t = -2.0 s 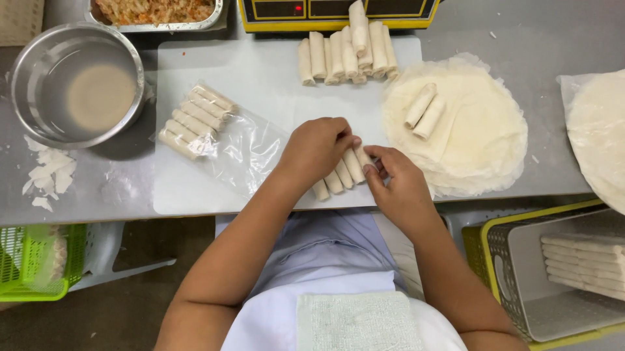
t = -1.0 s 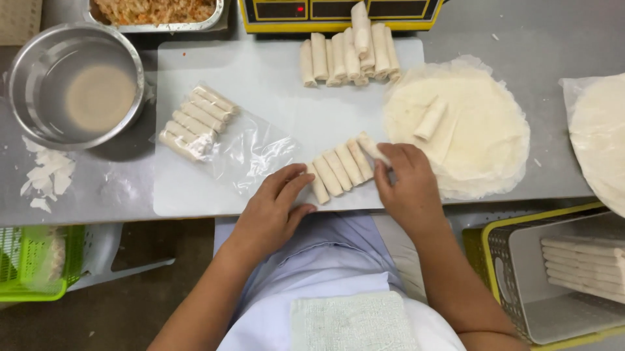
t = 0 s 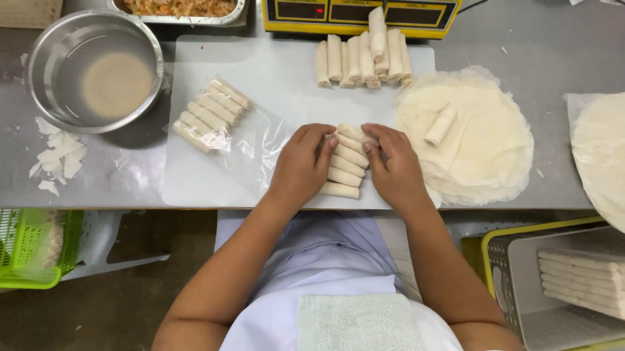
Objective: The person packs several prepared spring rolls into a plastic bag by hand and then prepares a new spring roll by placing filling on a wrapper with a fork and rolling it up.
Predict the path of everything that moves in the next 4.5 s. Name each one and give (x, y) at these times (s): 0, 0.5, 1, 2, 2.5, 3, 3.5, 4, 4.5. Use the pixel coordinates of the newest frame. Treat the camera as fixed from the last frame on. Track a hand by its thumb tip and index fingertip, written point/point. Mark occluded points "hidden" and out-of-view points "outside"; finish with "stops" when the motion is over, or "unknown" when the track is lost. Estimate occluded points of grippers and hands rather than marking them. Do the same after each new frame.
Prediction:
clear plastic bag of spring rolls: (232, 131) (232, 131) (232, 131) (232, 126) (228, 128) (234, 129) (235, 132) (237, 134) (239, 143)
row of spring rolls: (346, 164) (345, 163) (347, 163) (345, 165) (328, 166) (295, 195) (282, 180) (276, 174) (262, 177)
single spring roll: (353, 134) (356, 130) (345, 131) (344, 136) (329, 136) hidden hidden hidden hidden
left hand: (336, 138)/(333, 130) (336, 131)/(337, 125) (363, 202)/(358, 144) (301, 168)/(299, 155) (278, 173)/(274, 165) (256, 190)/(263, 169) (258, 197)/(255, 187) (261, 199)/(258, 190) (258, 213)/(255, 202)
right hand: (367, 144)/(364, 129) (363, 135)/(360, 123) (354, 127)/(341, 120) (333, 197)/(352, 134) (317, 199)/(334, 134) (299, 231)/(286, 174) (273, 220)/(266, 190) (274, 204)/(259, 161) (305, 175)/(308, 159)

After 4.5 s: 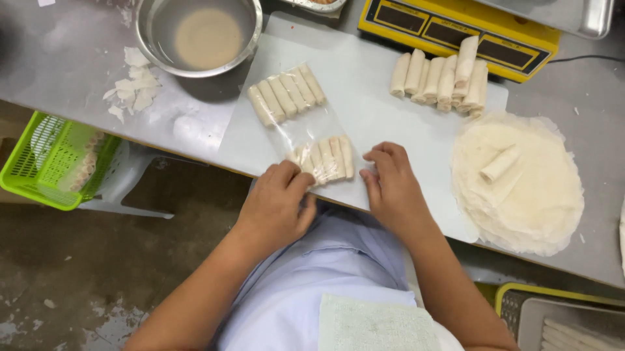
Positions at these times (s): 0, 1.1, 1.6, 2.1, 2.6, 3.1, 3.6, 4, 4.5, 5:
row of spring rolls: (324, 161) (307, 137) (312, 134) (321, 131) (320, 140) (330, 140) (327, 137) (321, 137) (324, 137) (318, 141)
left hand: (310, 194)/(311, 183) (299, 193)/(301, 194) (323, 160)/(313, 140) (310, 121)/(315, 113) (316, 116)/(314, 118) (322, 121)/(319, 117) (316, 133)/(311, 127) (303, 129)/(298, 124) (302, 133)/(303, 130) (285, 137)/(293, 131)
right hand: (362, 171)/(369, 158) (297, 162)/(326, 116) (341, 155)/(347, 121) (349, 149)/(360, 117) (351, 152)/(359, 127) (347, 160)/(357, 130) (341, 162)/(360, 130) (342, 161)/(362, 130) (339, 166)/(360, 130) (334, 168)/(354, 127)

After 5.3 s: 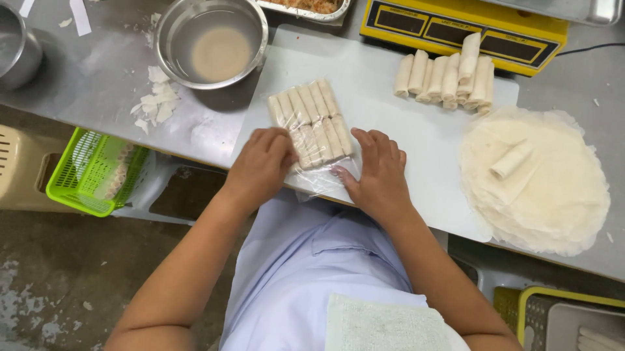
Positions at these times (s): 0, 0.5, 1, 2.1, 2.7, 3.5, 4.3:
clear plastic bag of spring rolls: (311, 129) (311, 129) (310, 129) (313, 127) (312, 132) outside outside
row of spring rolls: (320, 142) (323, 141) (314, 144) (319, 143) (316, 145) hidden outside
left hand: (294, 153)/(290, 149) (294, 161)/(304, 147) (314, 201)/(313, 180) (329, 191)/(335, 183) (316, 194)/(310, 187) (305, 147)/(297, 129) (302, 143)/(295, 133)
right hand: (339, 169)/(354, 130) (341, 170)/(354, 132) (328, 173)/(345, 132) (353, 158)/(360, 140) (366, 167)/(360, 142) outside (487, 44)/outside

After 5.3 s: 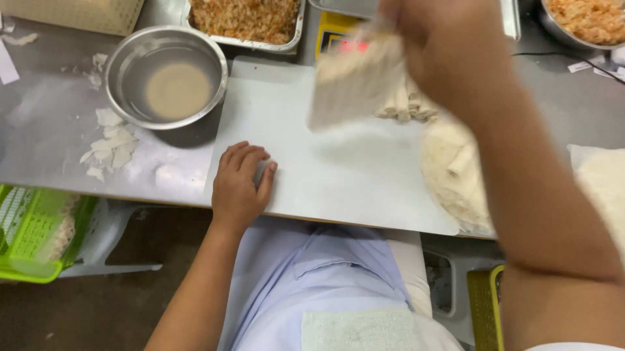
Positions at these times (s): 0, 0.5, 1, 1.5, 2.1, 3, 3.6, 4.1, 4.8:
clear plastic bag of spring rolls: (356, 80) (308, 134) (312, 139) stops
row of spring rolls: (344, 99) (312, 146) (319, 151) (319, 154) (322, 153) hidden hidden hidden hidden
single spring roll: hidden hidden hidden hidden (317, 156) (400, 161) stops
pair of spring rolls: hidden (333, 141) (339, 143) (338, 146) (338, 145) (339, 145) (339, 145) (340, 151) (350, 186)
left hand: (273, 165)/(266, 160) (316, 188)/(318, 177) (326, 197)/(331, 190) (322, 193)/(327, 181) (299, 153)/(309, 141) (295, 152)/(306, 136) (297, 153)/(312, 135) (299, 157)/(319, 147) (297, 156)/(315, 144)
right hand: (402, 10)/(400, 23) (355, 210)/(345, 197) (339, 194)/(342, 178) (344, 189)/(337, 176) (335, 173)/(333, 175) (376, 192)/(359, 193) (342, 169)/(342, 169) (355, 174)/(353, 180) (342, 209)/(357, 185)

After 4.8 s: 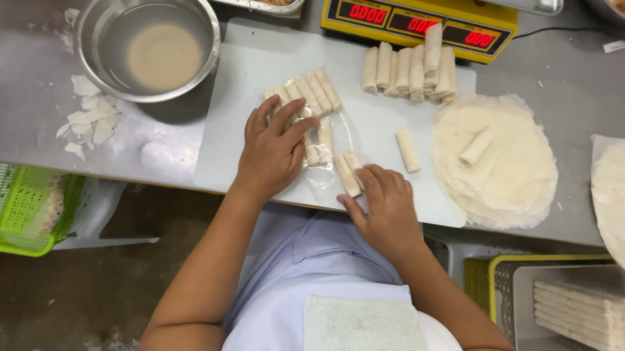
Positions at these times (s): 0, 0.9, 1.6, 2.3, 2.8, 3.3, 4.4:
clear plastic bag of spring rolls: (309, 122) (312, 122) (328, 95) (327, 81) (324, 78) (318, 114) (314, 138)
pair of spring rolls: (351, 173) (447, 123) (447, 123) (447, 123) (447, 115) (415, 44) (403, 53)
left hand: (294, 139)/(314, 125) (279, 130)/(283, 104) (305, 97)/(311, 82) (342, 145)/(328, 98) (301, 127)/(314, 95) (305, 175)/(320, 145) (313, 113)/(297, 85)
right hand: (342, 198)/(359, 173) (339, 170)/(343, 163) (324, 138)/(340, 156) (360, 153)/(360, 141) (442, 123)/(467, 96) (411, 53)/(426, 24) (487, 141)/(495, 115)

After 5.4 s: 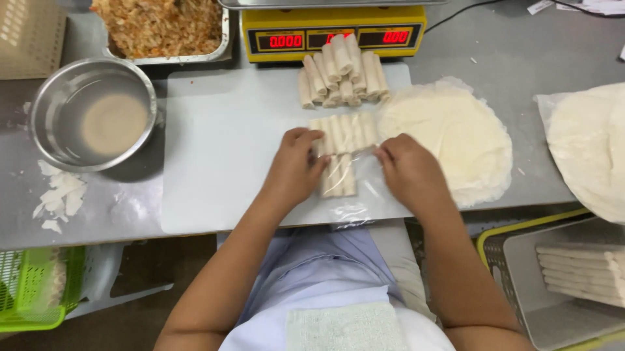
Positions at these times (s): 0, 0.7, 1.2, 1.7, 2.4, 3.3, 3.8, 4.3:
thin round spring roll wrapper: (447, 141) (451, 137) (451, 139) (496, 111) (235, 124) (227, 168) stops
left hand: (327, 158)/(320, 136) (338, 181)/(336, 163) (334, 185)/(334, 173) (330, 184)/(333, 173) (186, 109)/(177, 90) (264, 209)/(254, 176) (266, 241)/(266, 191) (275, 240)/(269, 186)
right hand: (379, 153)/(382, 154) (418, 163)/(419, 157) (429, 154)/(427, 152) (540, 92)/(545, 86) (273, 112)/(270, 77) unknown

